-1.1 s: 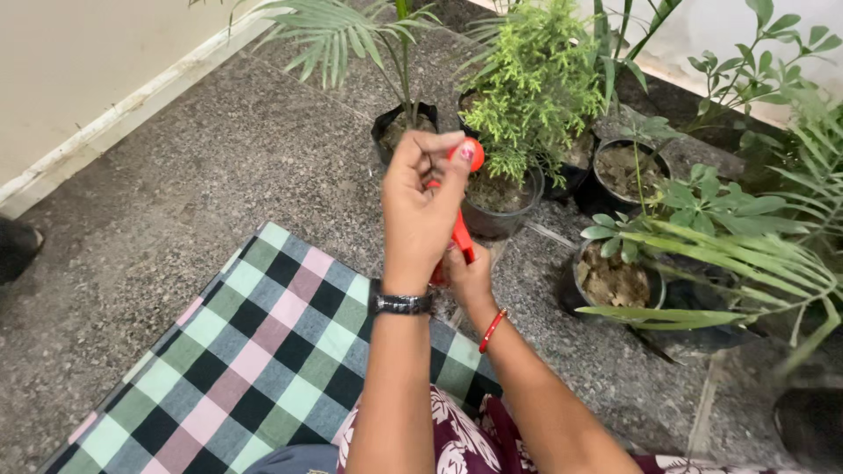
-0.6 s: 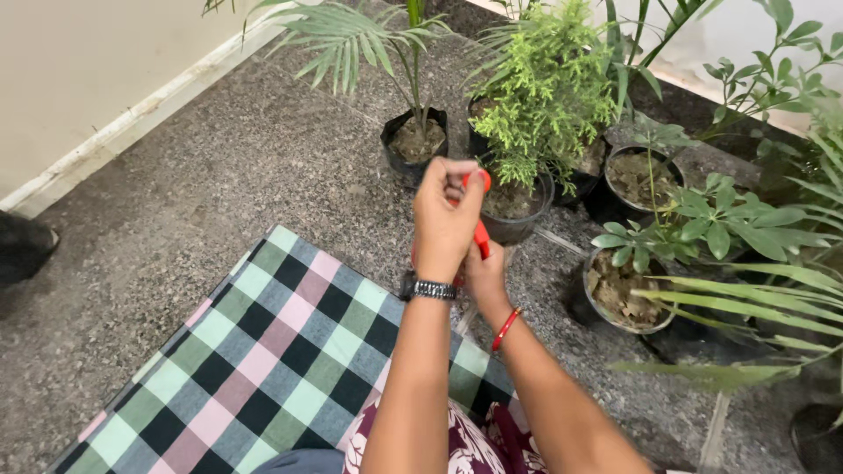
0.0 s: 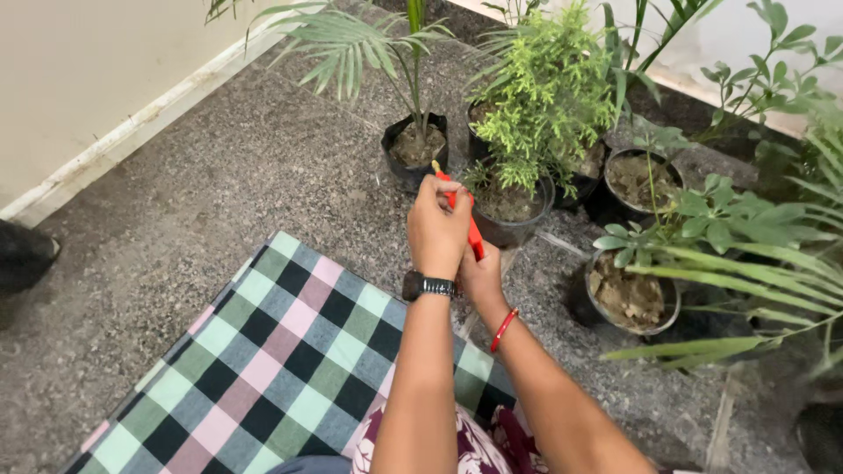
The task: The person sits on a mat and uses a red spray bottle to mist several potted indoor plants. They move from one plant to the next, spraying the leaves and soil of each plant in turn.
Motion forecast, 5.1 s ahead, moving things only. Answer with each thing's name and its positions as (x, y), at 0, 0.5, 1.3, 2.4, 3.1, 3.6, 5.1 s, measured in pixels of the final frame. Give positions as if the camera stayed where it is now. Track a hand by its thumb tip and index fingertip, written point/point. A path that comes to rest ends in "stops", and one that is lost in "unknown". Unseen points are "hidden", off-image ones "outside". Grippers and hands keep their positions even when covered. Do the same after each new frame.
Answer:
red spray bottle: (458, 237) (463, 234) (459, 232) (464, 213) (469, 232) (574, 336) outside
left hand: (465, 184)/(455, 181) (469, 168)/(463, 166) (468, 179)/(461, 180) (491, 163)/(494, 146) (509, 183)/(500, 173) (549, 251)/(556, 245) outside
right hand: (460, 235)/(451, 233) (463, 229)/(456, 230) (459, 229)/(453, 224) (457, 240)/(451, 234) (489, 223)/(477, 209) (601, 302)/(585, 330) outside

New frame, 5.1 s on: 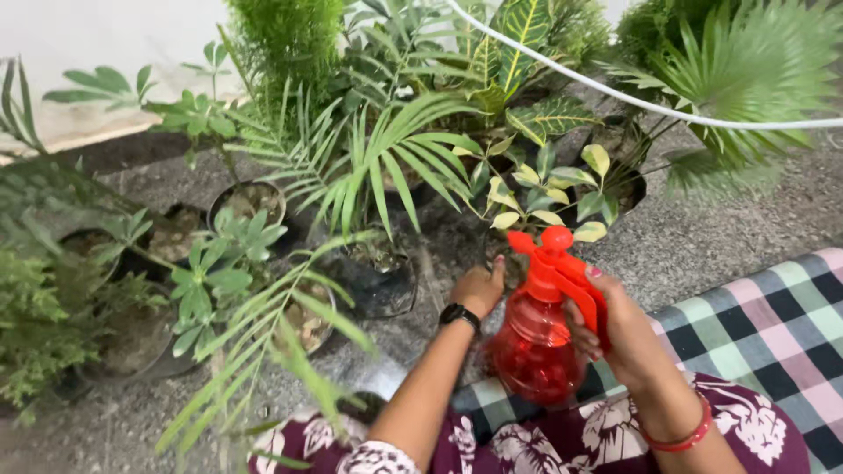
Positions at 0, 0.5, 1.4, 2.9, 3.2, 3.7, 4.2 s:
red spray bottle: (543, 323) (562, 317) (581, 271) (614, 251) (607, 258) stops
potted plant with yellow-green variegated leaves: (524, 230) (515, 240) (488, 219) stops
potted fan palm: (619, 184) (619, 184) (619, 184) (619, 184) (595, 188) (594, 189) (610, 188)
left hand: (500, 262)/(489, 288) (475, 262)/(479, 269) (540, 317)/(548, 284) (572, 275)/(565, 250) (583, 205)/(570, 237) (570, 211)/(579, 226) (580, 255)/(572, 235)
right hand: (595, 271)/(583, 319) (620, 269)/(610, 319) (643, 212)/(611, 244) (669, 195)/(641, 224) (668, 204)/(644, 229) (652, 206)/(634, 233) (653, 213)/(634, 236)

